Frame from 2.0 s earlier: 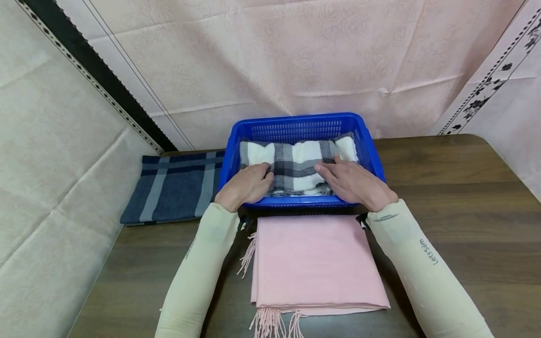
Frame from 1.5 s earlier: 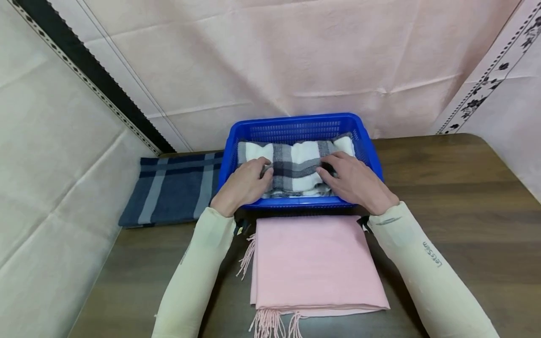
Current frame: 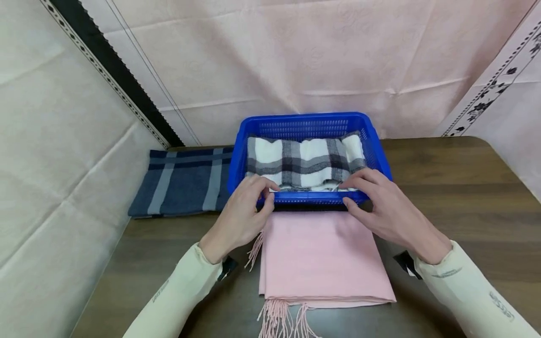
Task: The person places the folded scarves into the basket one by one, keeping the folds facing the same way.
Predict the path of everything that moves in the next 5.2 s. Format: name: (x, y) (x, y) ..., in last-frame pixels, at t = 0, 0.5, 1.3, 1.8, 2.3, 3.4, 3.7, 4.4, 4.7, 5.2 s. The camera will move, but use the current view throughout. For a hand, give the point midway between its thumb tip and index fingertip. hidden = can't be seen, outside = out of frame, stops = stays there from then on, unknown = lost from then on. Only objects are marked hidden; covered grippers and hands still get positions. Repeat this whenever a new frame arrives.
pink fringed scarf: (321, 256) (321, 256) (321, 256) (321, 256) (322, 256) (323, 256) (322, 258) (326, 257) (329, 254) (330, 250)
left hand: (273, 194) (268, 213) (270, 231) (273, 238) (277, 245) (280, 252) (280, 251) (280, 250) (280, 248) (277, 241)
right hand: (341, 198) (351, 220) (360, 238) (355, 244) (354, 252) (355, 255) (356, 257) (366, 256) (370, 254) (374, 248)

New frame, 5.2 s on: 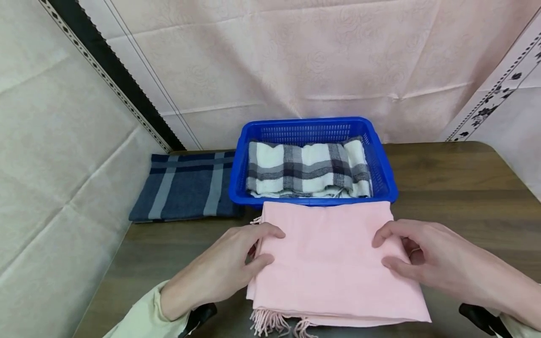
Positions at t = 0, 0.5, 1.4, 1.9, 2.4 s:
pink fringed scarf: (332, 258) (333, 251) (327, 204) (326, 183) (325, 163)
left hand: (278, 249) (274, 243) (273, 199) (274, 174) (272, 154)
right hand: (377, 257) (382, 248) (373, 201) (373, 177) (370, 155)

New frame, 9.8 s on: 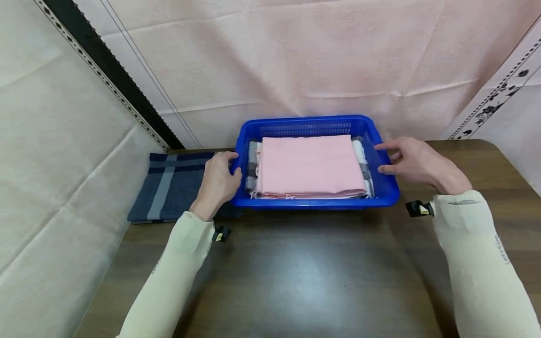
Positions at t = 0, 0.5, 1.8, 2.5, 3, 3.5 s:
left hand: (237, 160) (244, 161) (209, 169) (183, 167) (168, 167) (159, 174)
right hand: (374, 159) (383, 157) (312, 177) (267, 189) (237, 202) (216, 214)

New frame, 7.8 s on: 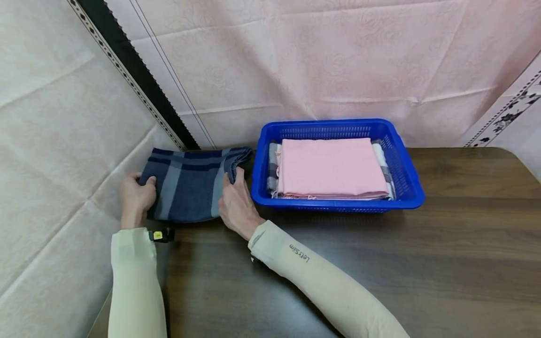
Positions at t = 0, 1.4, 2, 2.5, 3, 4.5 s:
navy striped scarf: (194, 185) (189, 179) (189, 175) (190, 174) (193, 172) (207, 170)
left hand: (145, 175) (140, 168) (139, 165) (139, 162) (141, 160) (155, 155)
right hand: (221, 184) (218, 177) (219, 174) (221, 172) (226, 170) (243, 169)

